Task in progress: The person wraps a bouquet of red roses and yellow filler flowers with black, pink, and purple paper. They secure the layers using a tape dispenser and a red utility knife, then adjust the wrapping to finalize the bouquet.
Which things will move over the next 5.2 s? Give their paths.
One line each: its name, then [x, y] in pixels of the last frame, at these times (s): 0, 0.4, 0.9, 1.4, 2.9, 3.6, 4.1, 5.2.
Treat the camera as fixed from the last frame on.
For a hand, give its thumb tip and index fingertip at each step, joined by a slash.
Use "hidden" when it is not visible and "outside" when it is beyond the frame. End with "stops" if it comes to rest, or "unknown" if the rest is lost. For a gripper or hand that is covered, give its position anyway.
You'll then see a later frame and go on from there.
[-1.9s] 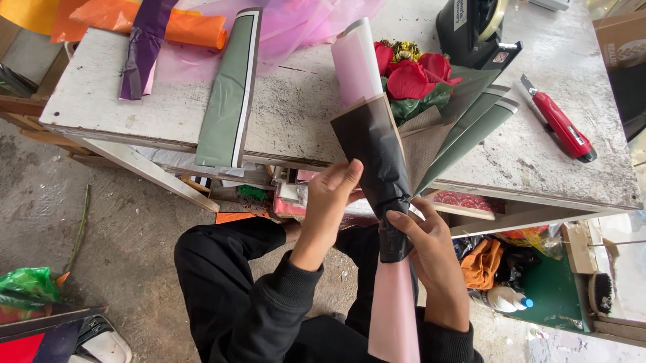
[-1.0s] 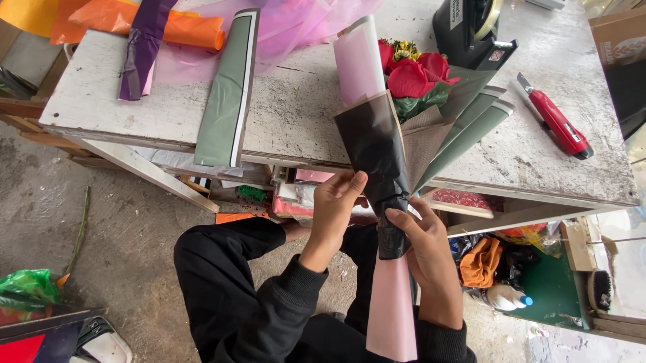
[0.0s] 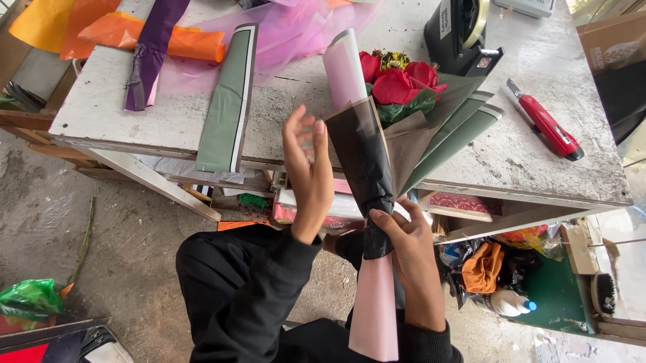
left hand: [321, 125]/[304, 112] [353, 222]/[348, 209] [400, 214]/[394, 203] [397, 215]/[392, 209] [405, 228]/[397, 222] [401, 223]/[396, 220] stops
right hand: [373, 216]/[393, 197] [428, 195]/[425, 193] [377, 97]/[391, 109] [375, 87]/[386, 106] [362, 99]/[344, 105] [349, 115]/[325, 111] [349, 117]/[332, 104] [355, 110]/[353, 107]

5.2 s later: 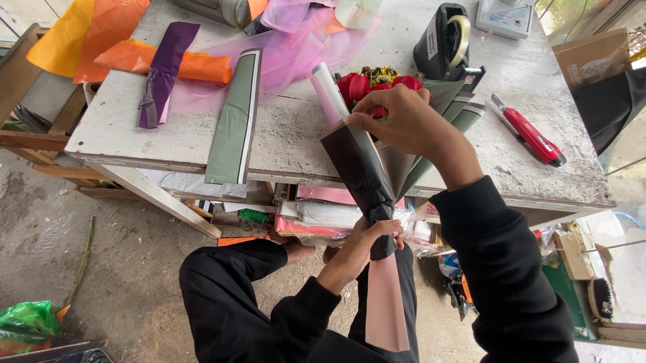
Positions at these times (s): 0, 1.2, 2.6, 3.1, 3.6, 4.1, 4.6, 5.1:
folded purple and pink paper: [165, 75] [165, 75] [227, 169] [321, 285] [331, 253] [335, 219] [278, 239] [459, 289]
left hand: [400, 222]/[394, 222] [203, 178]/[208, 177] [279, 233]/[274, 224] [355, 313]/[341, 291] [354, 290]/[370, 262] [356, 301]/[388, 286] [366, 305]/[380, 286] [363, 318]/[370, 273]
right hand: [354, 119]/[352, 117] [396, 323]/[404, 307] [464, 342]/[469, 335] [407, 341]/[412, 324] outside [374, 351]/[378, 331] [373, 312]/[389, 309] [359, 326]/[370, 306]

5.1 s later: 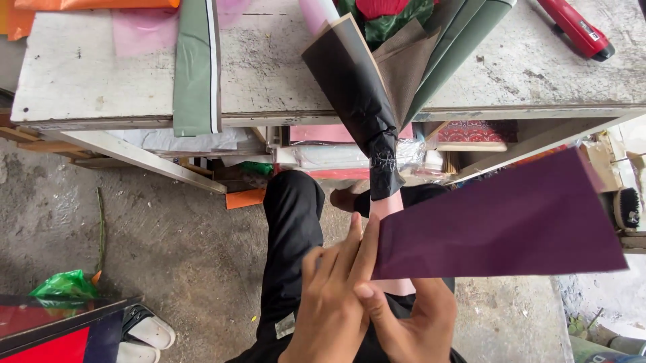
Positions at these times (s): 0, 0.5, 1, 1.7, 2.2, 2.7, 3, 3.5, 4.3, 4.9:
wrapped red rose bouquet: [384, 83] [384, 83] [384, 83] [384, 83] [384, 83] [384, 83] [384, 83] [384, 83] [382, 87] [399, 89]
folded purple and pink paper: [485, 230] [519, 195] [438, 103] [428, 104] [426, 101] [425, 108] [424, 104] [418, 104] [416, 108] [440, 97]
left hand: [370, 270]/[373, 221] [408, 290]/[397, 206] [389, 186]/[379, 174] [386, 177]/[374, 163] [375, 166]/[381, 158] [365, 174]/[381, 165] [382, 177]/[384, 164] [381, 175]/[384, 161] [381, 174]/[364, 160] [418, 164]/[411, 151]
right hand: [365, 281]/[377, 256] [424, 239]/[420, 239] [418, 151]/[411, 142] [410, 144]/[408, 135] [407, 145]/[416, 124] [402, 144]/[407, 135] [417, 127]/[409, 128] [417, 118]/[408, 125] [413, 118]/[409, 123] [434, 97]/[434, 107]

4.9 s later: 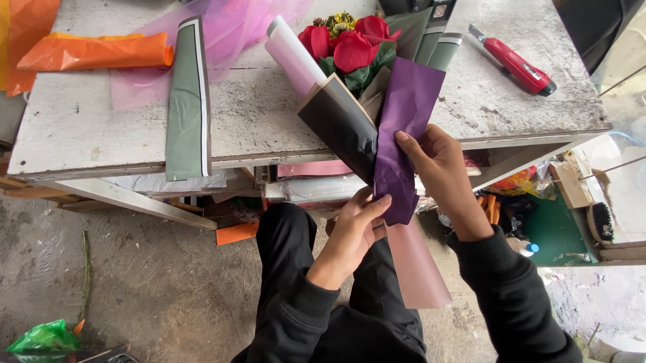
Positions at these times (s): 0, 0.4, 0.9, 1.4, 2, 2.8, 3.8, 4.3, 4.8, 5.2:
wrapped red rose bouquet: [369, 129] [370, 130] [370, 130] [371, 129] [370, 130] [370, 131] [372, 132] [373, 126] [373, 125] [370, 103]
left hand: [390, 195]/[386, 183] [385, 183]/[368, 182] [390, 191]/[381, 190] [385, 197]/[388, 196] [382, 195]/[376, 196] [377, 200]/[377, 197] [371, 191]/[375, 189] [374, 182]/[378, 179] [374, 187]/[371, 177] [378, 152]/[413, 135]
right hand: [400, 135]/[401, 143] [398, 133]/[400, 140] [396, 139]/[405, 140] [425, 143]/[456, 127] [395, 210]/[395, 196] [391, 221]/[388, 213] [381, 190]/[392, 176] [385, 181]/[398, 166] [390, 183]/[398, 165] [392, 185]/[401, 163]

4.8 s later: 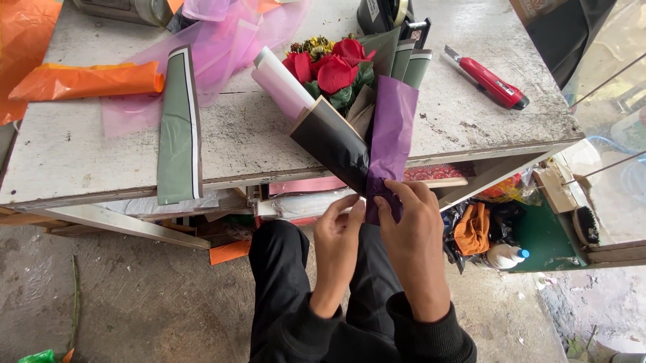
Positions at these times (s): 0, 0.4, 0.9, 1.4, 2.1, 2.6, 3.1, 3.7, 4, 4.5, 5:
wrapped red rose bouquet: [360, 143] [357, 123] [356, 119] [355, 120] [352, 119] [340, 98] stops
folded purple and pink paper: [391, 149] [388, 143] [386, 142] [381, 144] [377, 146] [366, 125] [366, 133] [368, 118] stops
left hand: [364, 203]/[361, 193] [366, 170]/[398, 153] [368, 185]/[385, 171] [370, 192]/[385, 168] [364, 186]/[383, 163] [347, 167]/[372, 144] [353, 166]/[374, 145] [355, 166]/[374, 146] [360, 178]/[377, 147] [362, 178]/[378, 147] [365, 179]/[380, 105]
right hand: [380, 198]/[387, 181] [381, 200]/[389, 179] [375, 195]/[386, 178] [375, 197]/[391, 182] [382, 220]/[414, 191] [371, 204]/[385, 187] [387, 191]/[391, 178] [368, 168]/[372, 153] [372, 170]/[383, 163] [379, 173]/[386, 164] [369, 163]/[373, 152]

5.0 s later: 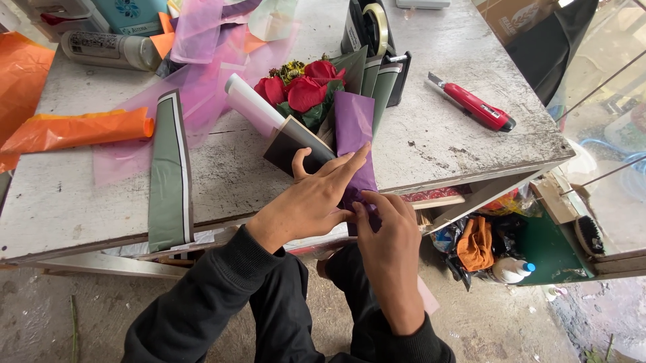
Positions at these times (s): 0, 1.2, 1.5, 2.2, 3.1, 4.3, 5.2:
folded purple and pink paper: [356, 163] [360, 167] [361, 167] [365, 163] [358, 165] [360, 164] [369, 157]
left hand: [357, 219]/[365, 148] [347, 217]/[368, 152] [346, 218]/[369, 155] [344, 87]/[354, 55] [355, 109]/[345, 113] [385, 62]/[371, 55] [349, 202]/[365, 198]
right hand: [358, 205]/[363, 194] [352, 209]/[364, 200] [351, 212]/[363, 199] [353, 216]/[364, 201] [354, 216]/[364, 199] [353, 216]/[363, 198] [351, 217]/[391, 190]

